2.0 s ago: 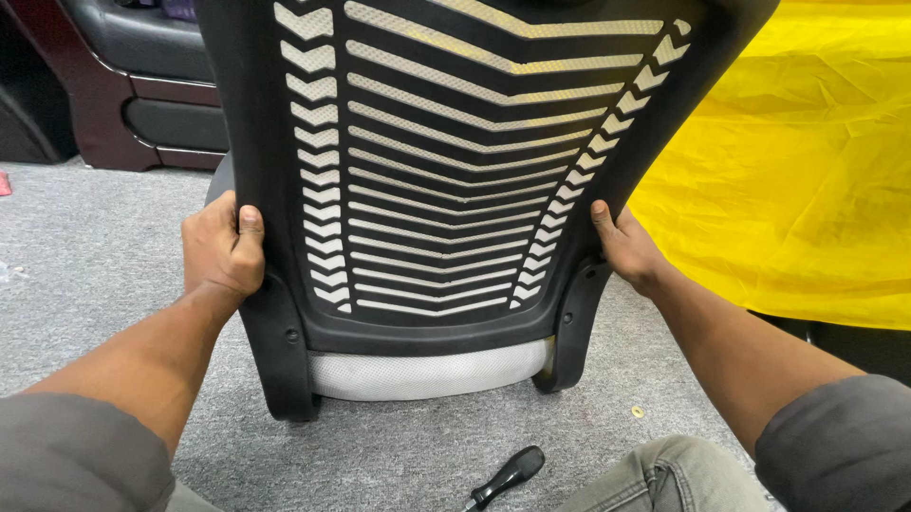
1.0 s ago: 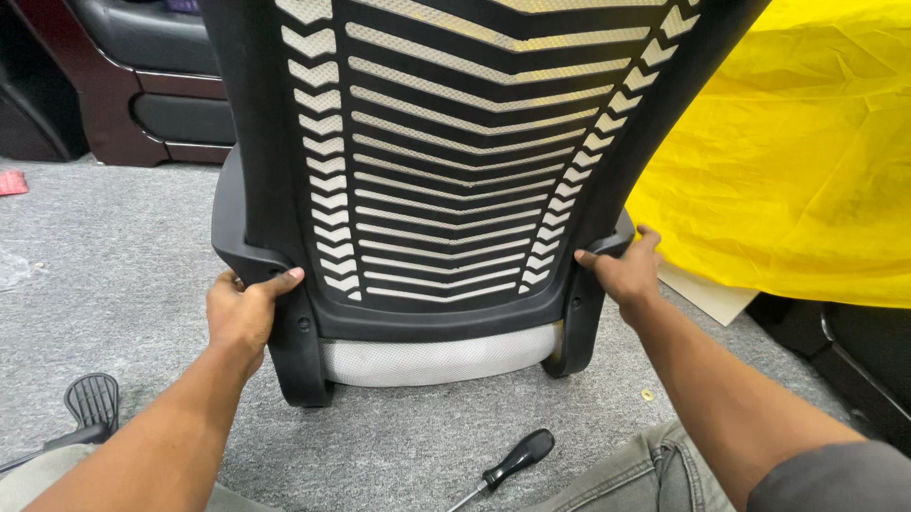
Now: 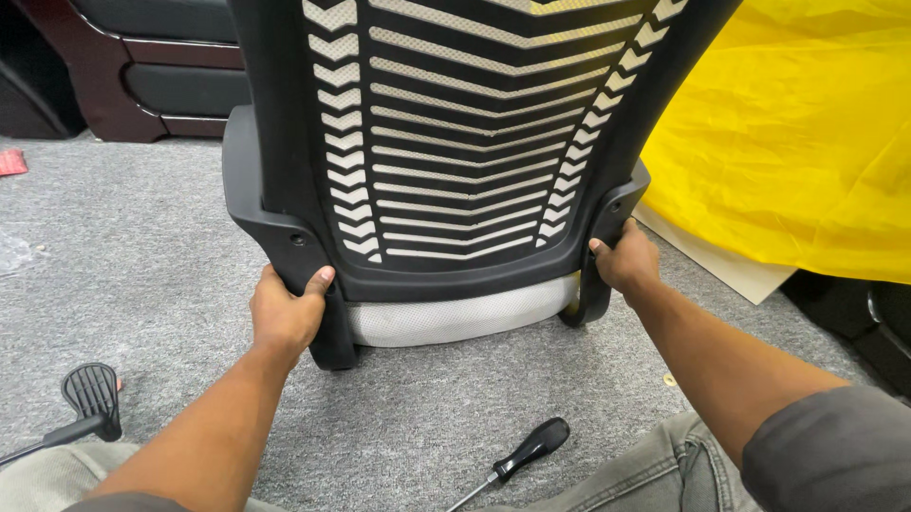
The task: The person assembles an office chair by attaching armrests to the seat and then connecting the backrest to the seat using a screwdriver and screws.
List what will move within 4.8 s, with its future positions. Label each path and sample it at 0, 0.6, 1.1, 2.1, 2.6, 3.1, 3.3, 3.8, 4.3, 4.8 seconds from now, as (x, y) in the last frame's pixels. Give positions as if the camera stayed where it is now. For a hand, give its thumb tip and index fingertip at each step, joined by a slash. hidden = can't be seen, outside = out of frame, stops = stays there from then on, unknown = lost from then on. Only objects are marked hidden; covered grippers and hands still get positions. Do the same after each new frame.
small metal screw: hidden hidden hidden hidden hidden (821, 473) (822, 462) (759, 356) (665, 325) (568, 346)
left hand: (328, 273)/(298, 269) (385, 291)/(291, 290) (515, 336)/(475, 312) (795, 388)/(771, 365) (795, 398)/(772, 373) (787, 389)/(764, 367) (760, 385)/(738, 368) (691, 357)/(675, 354) (613, 335)/(604, 343) (566, 338)/(568, 347)
right hand: (590, 244)/(613, 228) (632, 299)/(645, 284) (725, 357)/(721, 353) (883, 491)/(870, 470) (840, 487)/(813, 452) (828, 488)/(823, 477) (829, 470)/(827, 462) (762, 366)/(763, 355) (672, 339)/(672, 329) (574, 353)/(573, 347)

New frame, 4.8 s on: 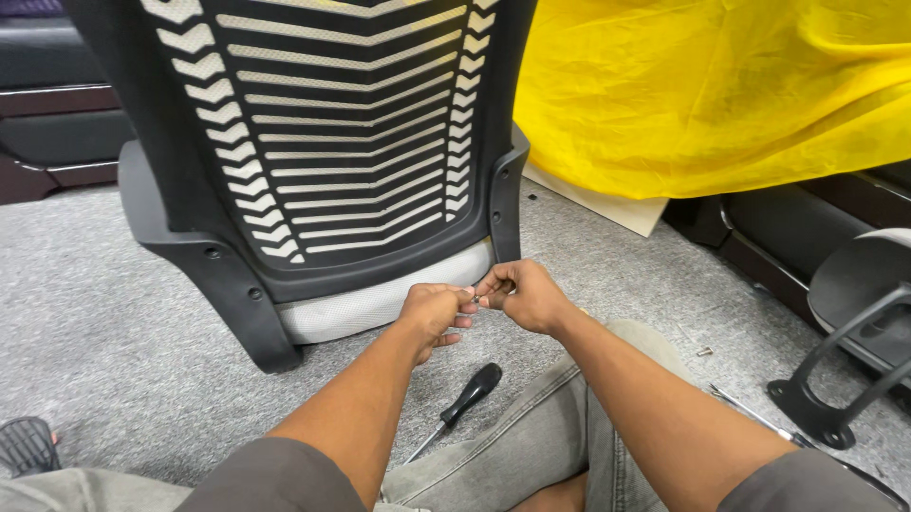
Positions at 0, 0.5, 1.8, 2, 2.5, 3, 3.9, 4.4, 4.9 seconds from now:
black and white office chair: (349, 168) (349, 168) (349, 168) (349, 168) (358, 164) (370, 169) (395, 172) stops
black-handled screwdriver: (451, 415) (451, 415) (354, 272) (360, 265) (367, 260) (354, 260) (298, 257) (278, 261) (285, 263)
small metal screw: (475, 299) hidden (350, 301) (352, 291) (350, 291) (337, 290) (288, 284) stops
left hand: (471, 292)/(476, 300) (417, 303)/(421, 309) (347, 297)/(351, 301) (307, 292)/(306, 299) (187, 238)/(193, 255) (206, 251)/(206, 267) (266, 279)/(266, 276) (240, 237)/(161, 253) (244, 206)/(223, 230)
right hand: (481, 303)/(480, 299) (450, 357)/(449, 337) (349, 309)/(355, 301) (352, 300)/(358, 298) (354, 297)/(359, 296) (342, 299)/(348, 297) (295, 287)/(294, 285) (277, 290)/(302, 283) (281, 288)/(306, 280)

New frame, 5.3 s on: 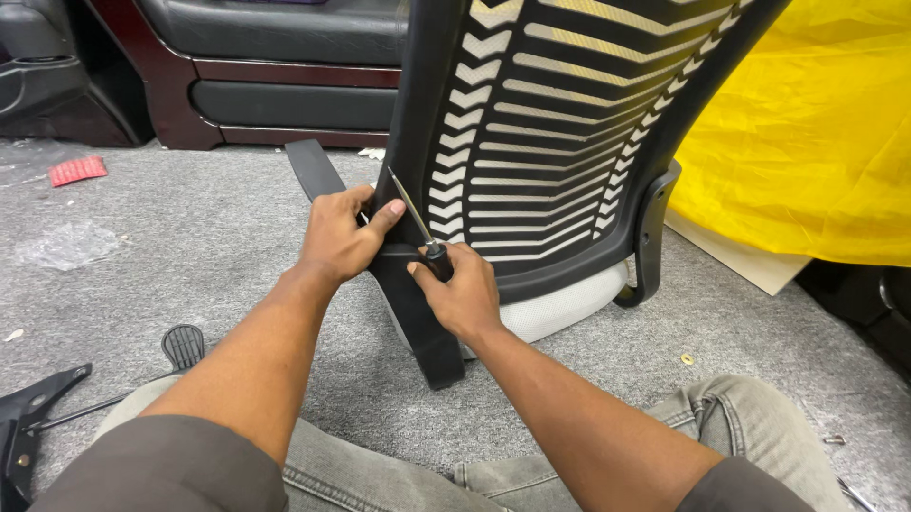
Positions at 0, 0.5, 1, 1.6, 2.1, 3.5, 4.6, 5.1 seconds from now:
black-handled screwdriver: (433, 246) (439, 245) (448, 239) (452, 244) (453, 261) (458, 330) (451, 314) (454, 316)
left hand: (402, 202)/(381, 212) (405, 212)/(377, 226) (402, 214)/(389, 223) (400, 271)/(383, 230) (409, 294)/(395, 214) (421, 278)/(377, 220) (410, 280)/(374, 220) (410, 279)/(369, 217)
right hand: (411, 265)/(423, 255) (410, 268)/(424, 262) (409, 267)/(426, 270) (413, 269)/(426, 270) (434, 291)/(446, 286) (468, 360)/(478, 342) (483, 324)/(473, 338) (471, 328)/(476, 308)

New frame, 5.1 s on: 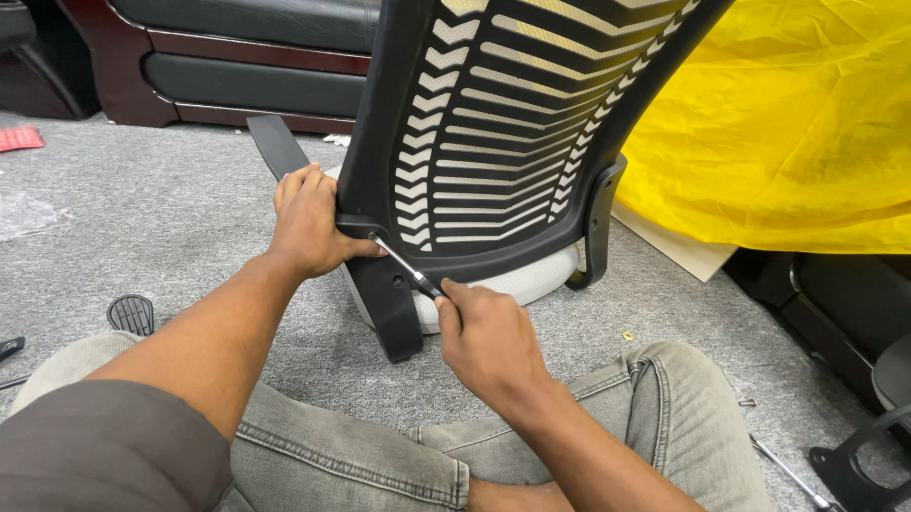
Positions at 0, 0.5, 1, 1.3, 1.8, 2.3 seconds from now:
right hand: (439, 293)/(444, 276) (448, 289)/(458, 283) (429, 310)/(430, 296) (449, 289)/(431, 300) (448, 288)/(446, 278) (444, 294)/(442, 286)

